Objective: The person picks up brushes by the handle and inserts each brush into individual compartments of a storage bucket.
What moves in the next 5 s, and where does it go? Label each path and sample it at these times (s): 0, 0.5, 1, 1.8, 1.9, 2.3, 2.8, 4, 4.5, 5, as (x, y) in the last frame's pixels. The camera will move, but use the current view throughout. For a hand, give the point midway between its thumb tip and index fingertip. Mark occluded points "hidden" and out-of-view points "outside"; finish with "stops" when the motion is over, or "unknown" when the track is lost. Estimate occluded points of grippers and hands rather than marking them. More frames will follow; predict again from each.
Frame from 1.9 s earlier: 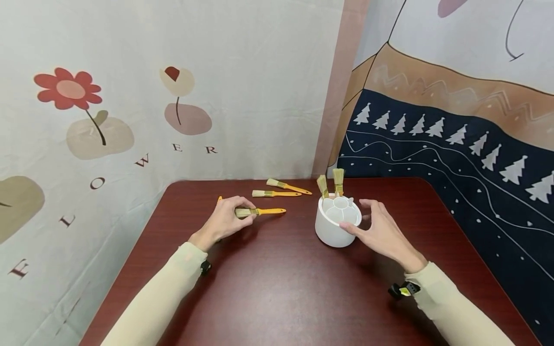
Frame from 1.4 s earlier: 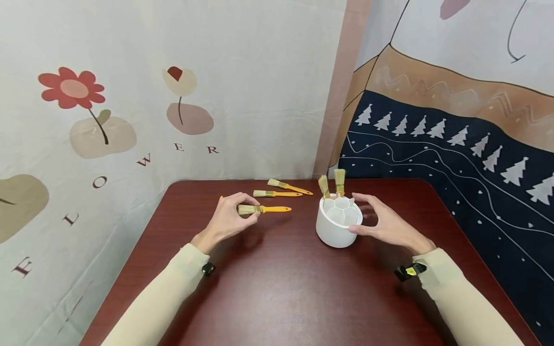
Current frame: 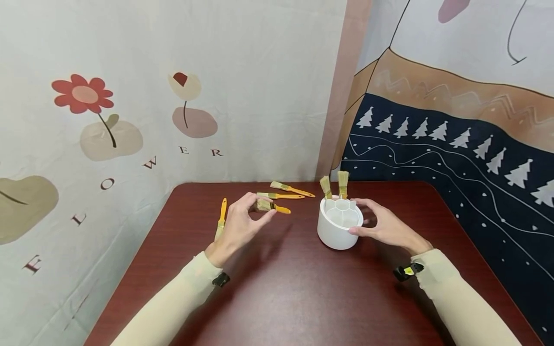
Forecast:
yellow-handled paint brush: (273, 207) (281, 205) (290, 203) (304, 192) (305, 191) (310, 192) (316, 193) (323, 194) stops
left hand: (265, 209) (272, 208) (282, 203) (294, 191) (296, 190) (303, 190) (311, 194) (318, 202) (305, 202) (285, 203)

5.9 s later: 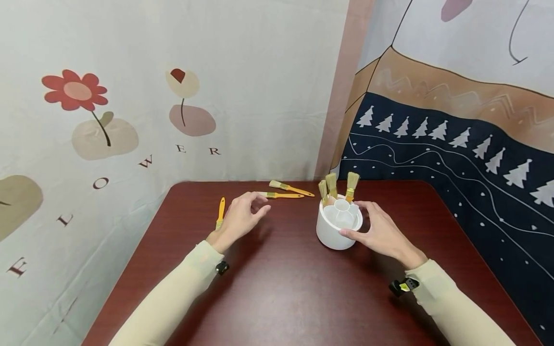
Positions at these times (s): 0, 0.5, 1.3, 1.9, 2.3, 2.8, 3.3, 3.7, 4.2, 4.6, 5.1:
yellow-handled paint brush: (220, 217) (219, 220) (219, 225) (221, 223) (232, 225) (244, 226) (247, 224) stops
left hand: (260, 206) (243, 205) (220, 211) (213, 220) (220, 225) (229, 228) (233, 226) (238, 225) stops

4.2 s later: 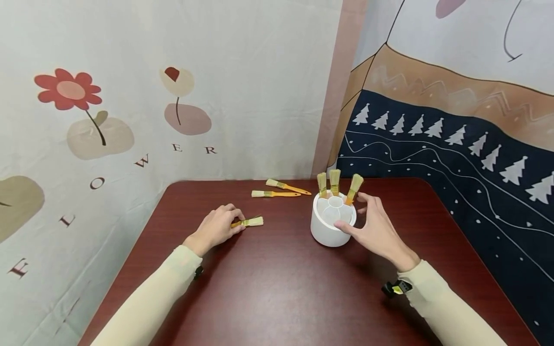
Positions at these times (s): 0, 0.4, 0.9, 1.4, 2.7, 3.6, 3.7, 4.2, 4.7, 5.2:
yellow-handled paint brush: (245, 223) (246, 224) (247, 222) (250, 213) (273, 195) (285, 189) (286, 188) (295, 187) (305, 189) (310, 192)
left hand: (235, 225) (236, 225) (237, 224) (241, 217) (266, 197) (277, 188) (278, 188) (286, 187) (297, 190) (303, 193)

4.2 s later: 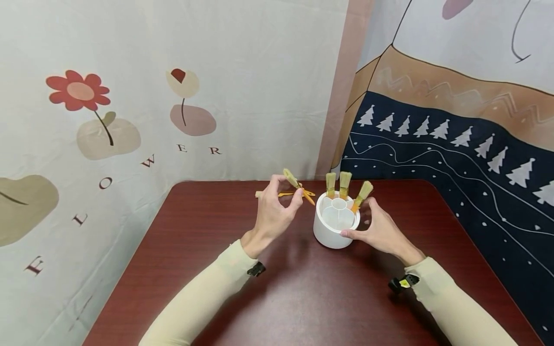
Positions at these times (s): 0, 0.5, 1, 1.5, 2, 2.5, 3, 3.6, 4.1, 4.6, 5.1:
yellow-handled paint brush: (299, 187) (310, 189) (315, 193) stops
left hand: (290, 187) (301, 191) (307, 194) (311, 196) (312, 199) (310, 200) (301, 199) (276, 196) (271, 198) (269, 202) (267, 205)

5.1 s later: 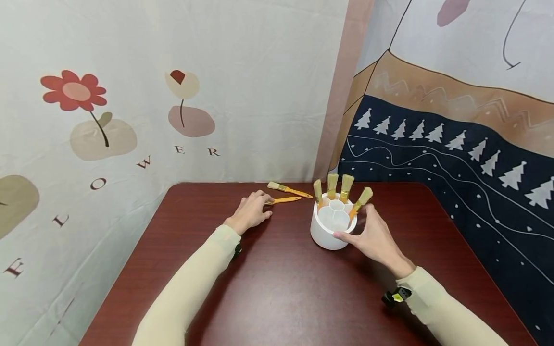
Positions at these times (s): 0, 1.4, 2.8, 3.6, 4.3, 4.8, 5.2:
yellow-handled paint brush: (277, 201) (278, 208) (276, 206) (274, 203) (278, 199) (286, 200) (292, 198)
left hand: (265, 207) (263, 212) (266, 207) (266, 203) (267, 198) (273, 193) (277, 192)

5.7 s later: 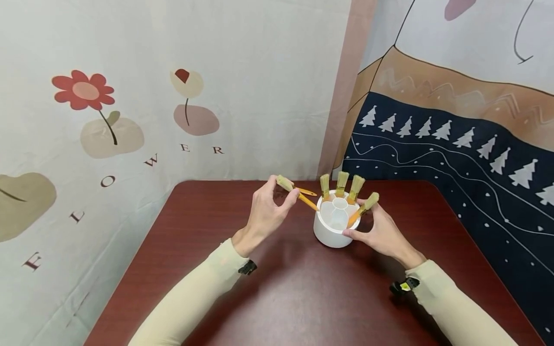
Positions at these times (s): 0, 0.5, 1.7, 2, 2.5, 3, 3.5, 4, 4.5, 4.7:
yellow-handled paint brush: (298, 193) (306, 195) (319, 201) stops
left hand: (288, 190) (297, 192) (312, 201) (312, 200) (312, 200) (311, 201) (300, 200) (290, 197) stops

